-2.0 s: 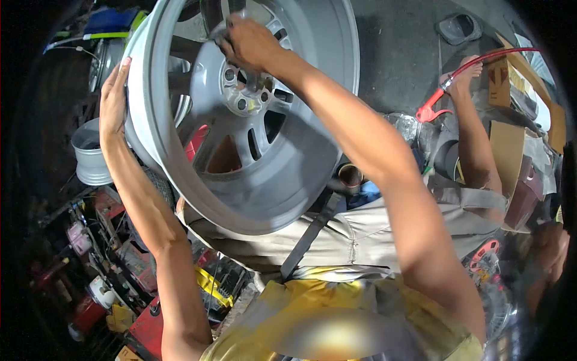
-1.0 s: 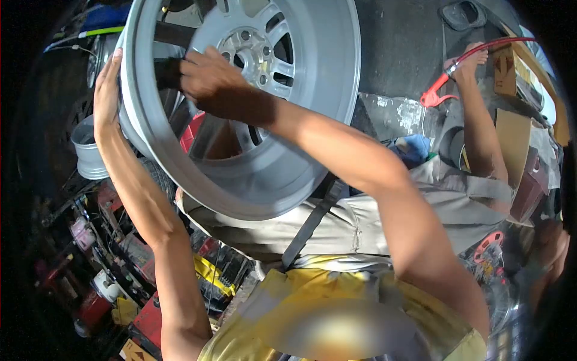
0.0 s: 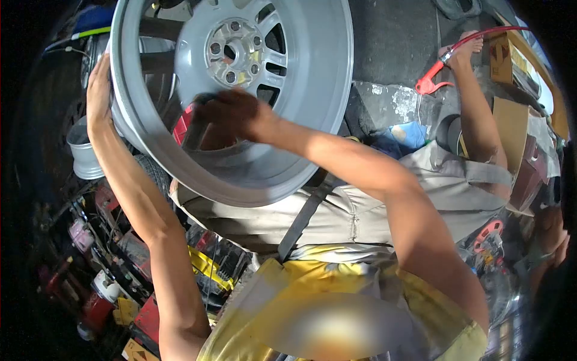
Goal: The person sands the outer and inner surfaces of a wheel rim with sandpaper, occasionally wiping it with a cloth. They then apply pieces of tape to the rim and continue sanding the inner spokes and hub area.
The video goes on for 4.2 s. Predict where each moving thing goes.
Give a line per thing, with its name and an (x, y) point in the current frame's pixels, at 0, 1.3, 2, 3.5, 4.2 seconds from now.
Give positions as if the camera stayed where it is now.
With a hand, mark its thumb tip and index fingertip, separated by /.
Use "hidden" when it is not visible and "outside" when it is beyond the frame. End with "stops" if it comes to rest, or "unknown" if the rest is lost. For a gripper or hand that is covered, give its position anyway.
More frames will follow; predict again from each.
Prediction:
gray sandpaper sheet: (204, 103) (204, 22) (196, 35) (272, 76) (365, 56)
left hand: (105, 56)/(111, 49) (108, 45)/(116, 43) (107, 49)/(114, 48) (106, 57)/(112, 54) (115, 47)/(129, 44)
right hand: (221, 131)/(202, 118) (228, 40)/(197, 26) (216, 52)/(187, 52) (269, 86)/(269, 75) (369, 53)/(370, 43)

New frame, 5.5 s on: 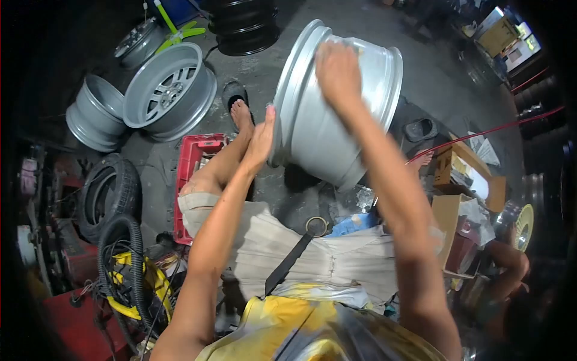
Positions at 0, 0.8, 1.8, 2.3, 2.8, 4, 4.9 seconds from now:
silver wheel rim: (335, 106) (352, 141) (338, 158) (336, 154) (336, 153) (348, 124) (356, 111)
gray sandpaper sheet: (341, 45) (375, 56) (399, 114) (396, 104) (362, 67) (322, 30) (312, 69)
left hand: (269, 103)/(283, 121) (293, 190)/(301, 207) (306, 115)/(304, 154) (305, 111)/(299, 152) (310, 91)/(308, 130) (293, 157)/(303, 157) (315, 175)/(310, 174)
right hand: (317, 55)/(325, 47) (370, 57)/(383, 62) (400, 129)/(401, 116) (399, 110)/(403, 106) (362, 69)/(374, 76) (316, 32)/(328, 42) (307, 90)/(308, 67)

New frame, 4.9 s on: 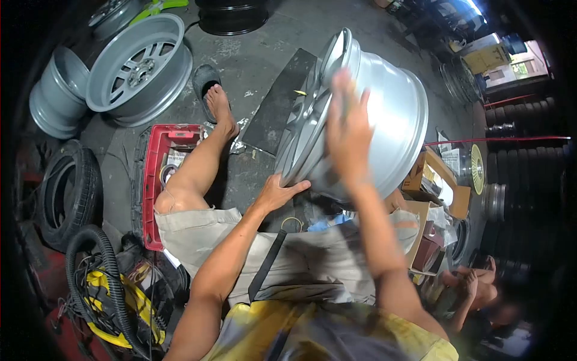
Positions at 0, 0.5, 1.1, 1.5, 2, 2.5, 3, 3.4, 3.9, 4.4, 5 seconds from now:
silver wheel rim: (356, 122) (354, 124) (353, 121) (357, 118) (357, 114) (354, 127) (360, 143) (359, 138) (357, 128) (361, 114) (358, 108)
gray sandpaper sheet: (341, 81) (353, 43) (355, 25) (337, 129) (345, 119) (397, 60) (408, 166) (380, 59) (373, 77) (365, 168) (368, 165)
left hand: (308, 185)/(298, 180) (312, 178)/(301, 177) (309, 188)/(299, 178) (309, 183)/(300, 180) (311, 180)/(300, 177) (302, 190)/(295, 181) (340, 181)/(326, 178) (345, 153)/(330, 168) (339, 95)/(335, 126) (346, 50)/(335, 78) (354, 47)/(331, 65)
right hand: (331, 104)/(337, 77) (350, 52)/(346, 42) (352, 23)/(352, 36) (336, 151)/(340, 122) (349, 150)/(343, 120) (393, 59)/(401, 67) (404, 188)/(412, 168) (375, 61)/(388, 69) (371, 87)/(371, 73) (370, 184)/(368, 160) (371, 182)/(371, 159)

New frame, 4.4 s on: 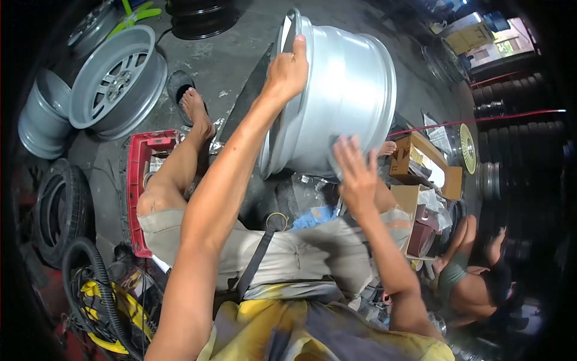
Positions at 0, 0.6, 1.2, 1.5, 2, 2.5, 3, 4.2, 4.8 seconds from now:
gray sandpaper sheet: (337, 153) (341, 151) (385, 77) (323, 192) (340, 216) (334, 226) (313, 231) (348, 256) (302, 91)
left hand: (299, 34)/(296, 65) (312, 31)/(292, 53) (319, 50)/(290, 62) (313, 35)/(290, 42) (333, 208)/(331, 197) (313, 243)/(304, 233) (314, 227)/(310, 229) (346, 265)/(348, 258) (291, 117)/(308, 89)
right hand: (345, 170)/(339, 145) (347, 168)/(343, 144) (375, 80)/(385, 70) (316, 196)/(324, 184) (357, 211)/(347, 205) (333, 237)/(323, 231) (312, 255)/(317, 234) (369, 265)/(357, 257) (392, 110)/(397, 104)

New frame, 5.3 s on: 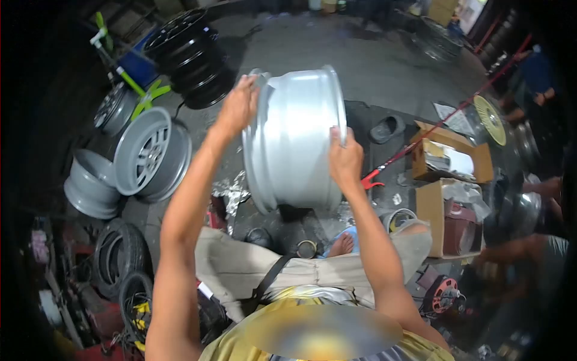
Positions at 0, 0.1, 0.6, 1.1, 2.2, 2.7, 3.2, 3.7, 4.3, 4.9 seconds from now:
silver wheel rim: (296, 140) (295, 140) (294, 149) (296, 150) (300, 130) (297, 126) (302, 132) (306, 133) (304, 166) (301, 166)
gray sandpaper sheet: (259, 79) (249, 127) (262, 76) (264, 83) (252, 99) (268, 198) (314, 135) (277, 74) (304, 92) (318, 129)
left hand: (255, 91)/(254, 79) (247, 150)/(253, 125) (262, 80)/(258, 76) (262, 85)/(253, 90) (248, 108)/(248, 95) (262, 209)/(263, 197) (275, 220)/(261, 217) (278, 212)/(278, 203) (265, 209)/(266, 208) (265, 146)/(267, 159)
right hand: (335, 129)/(338, 136) (335, 135)/(339, 138) (336, 157)/(346, 156) (336, 172)/(345, 169) (333, 106)/(333, 110) (330, 90)/(336, 92) (313, 149)/(315, 135) (274, 73)/(283, 75) (298, 94)/(312, 95) (324, 147)/(319, 125)

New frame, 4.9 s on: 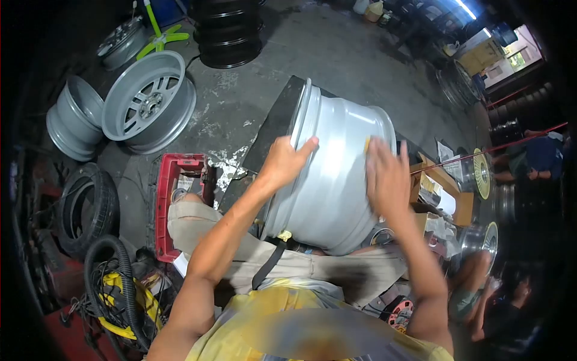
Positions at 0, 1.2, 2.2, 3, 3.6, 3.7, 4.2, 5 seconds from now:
silver wheel rim: (331, 170) (328, 167) (332, 164) (339, 148) (340, 165) (340, 170) (337, 154) (341, 151)
gray sandpaper sheet: (371, 146) (382, 148) (329, 109) (310, 129) (298, 94) (307, 71) (304, 76) (336, 98)
left hand: (314, 142)/(305, 154) (302, 138)/(296, 163) (310, 103)/(309, 118) (291, 84)/(324, 98) (278, 155)/(299, 149) (281, 165)/(295, 158) (266, 84)/(308, 103) (314, 88)/(307, 103)
right hand: (372, 165)/(373, 143) (393, 164)/(386, 148) (332, 123)/(328, 109) (304, 155)/(308, 131) (298, 115)/(296, 97) (305, 68)/(308, 75) (304, 89)/(303, 73) (325, 113)/(330, 97)

